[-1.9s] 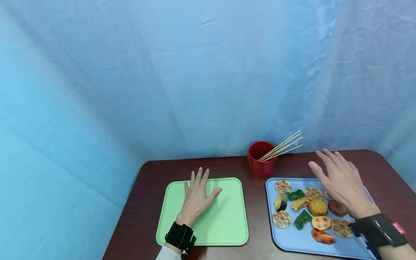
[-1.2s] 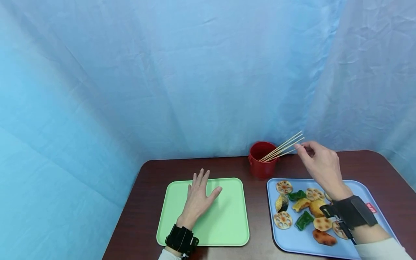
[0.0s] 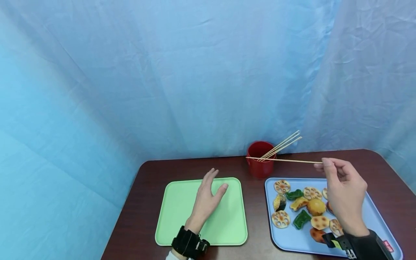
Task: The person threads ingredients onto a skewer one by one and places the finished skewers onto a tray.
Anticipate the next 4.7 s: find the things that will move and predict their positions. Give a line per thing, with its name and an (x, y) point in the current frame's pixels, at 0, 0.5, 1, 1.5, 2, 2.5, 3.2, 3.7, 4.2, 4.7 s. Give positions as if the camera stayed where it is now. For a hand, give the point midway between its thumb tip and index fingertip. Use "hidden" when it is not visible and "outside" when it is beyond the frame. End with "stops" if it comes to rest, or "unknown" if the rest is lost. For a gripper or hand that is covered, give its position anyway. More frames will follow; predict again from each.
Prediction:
bamboo skewer: (286, 160) (264, 163) (245, 173) (233, 177) (223, 172) (231, 178) (228, 180) (229, 183) (235, 188) (239, 190)
lotus root slice: (281, 219) (281, 219) (281, 219) (281, 219) (281, 219) (280, 218) (281, 219) (282, 215) (282, 191) (280, 180)
left hand: (223, 177) (239, 173) (244, 172) (235, 174) (231, 179) (234, 187) (231, 188) (231, 190) (234, 192) (236, 195)
right hand: (325, 160) (303, 169) (279, 178) (278, 182) (281, 202) (280, 217) (281, 220) (284, 213) (284, 190) (284, 176)

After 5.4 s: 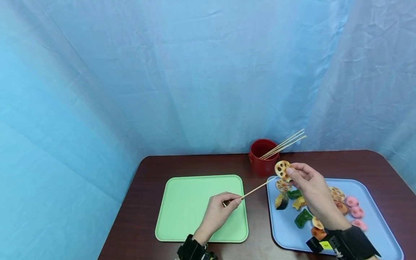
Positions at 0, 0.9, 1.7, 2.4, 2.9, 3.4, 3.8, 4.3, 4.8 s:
bamboo skewer: (246, 195) (248, 196) (251, 195) (256, 195) (256, 193) (256, 192) (249, 191) stops
lotus root slice: (283, 170) (275, 175) (272, 179) (269, 181) (269, 179) (259, 190) (252, 189) stops
left hand: (243, 198) (244, 201) (248, 200) (253, 201) (255, 198) (253, 198) (248, 196) stops
right hand: (289, 168) (282, 171) (280, 175) (277, 178) (272, 176) (269, 180) (278, 185) (278, 196) (279, 199)

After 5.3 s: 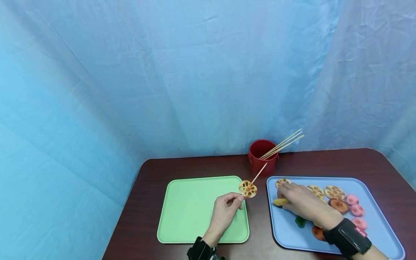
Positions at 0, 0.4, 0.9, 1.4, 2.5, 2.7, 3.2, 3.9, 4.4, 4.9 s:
bamboo skewer: (246, 191) (245, 192) (244, 193) (247, 196) (253, 201) stops
lotus root slice: (248, 189) (247, 190) (245, 191) (249, 194) (253, 200) stops
dark-skinned yellow vegetable slice: (281, 202) (281, 197) (280, 186) (281, 174) (279, 171) (278, 171) (273, 175) (264, 186) stops
left hand: (245, 197) (243, 198) (242, 199) (246, 202) (249, 208) stops
right hand: (280, 202) (281, 197) (281, 185) (286, 172) (284, 169) (283, 169) (278, 174) (268, 185) stops

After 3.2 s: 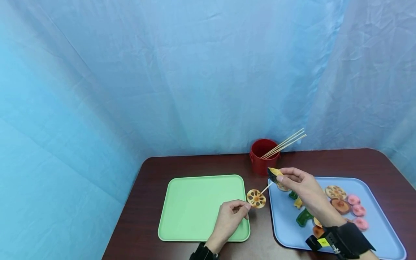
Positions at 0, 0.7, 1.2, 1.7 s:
dark-skinned yellow vegetable slice: (275, 175) (266, 185) stops
right hand: (280, 173) (270, 184) stops

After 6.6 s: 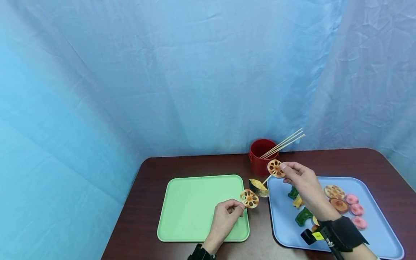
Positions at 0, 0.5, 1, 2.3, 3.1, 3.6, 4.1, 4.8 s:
bamboo skewer: (250, 200) (250, 199) (250, 199) (241, 197) (200, 193) (181, 203) (171, 206) (171, 210)
lotus root slice: (250, 199) (250, 198) (250, 198) (241, 195) (200, 192) (181, 200) (172, 203) (172, 207)
dark-skinned yellow vegetable slice: (259, 188) (260, 188) (260, 188) (250, 186) (207, 180) (185, 190) (174, 194) (175, 196)
lotus root slice: (276, 168) (270, 176) (269, 178) (259, 176) (212, 170) (188, 181) (176, 184) (177, 186)
left hand: (246, 206) (246, 205) (246, 205) (236, 203) (199, 199) (182, 206) (174, 210) (172, 215)
right hand: (282, 165) (276, 171) (274, 175) (271, 175) (278, 176) (276, 178) stops

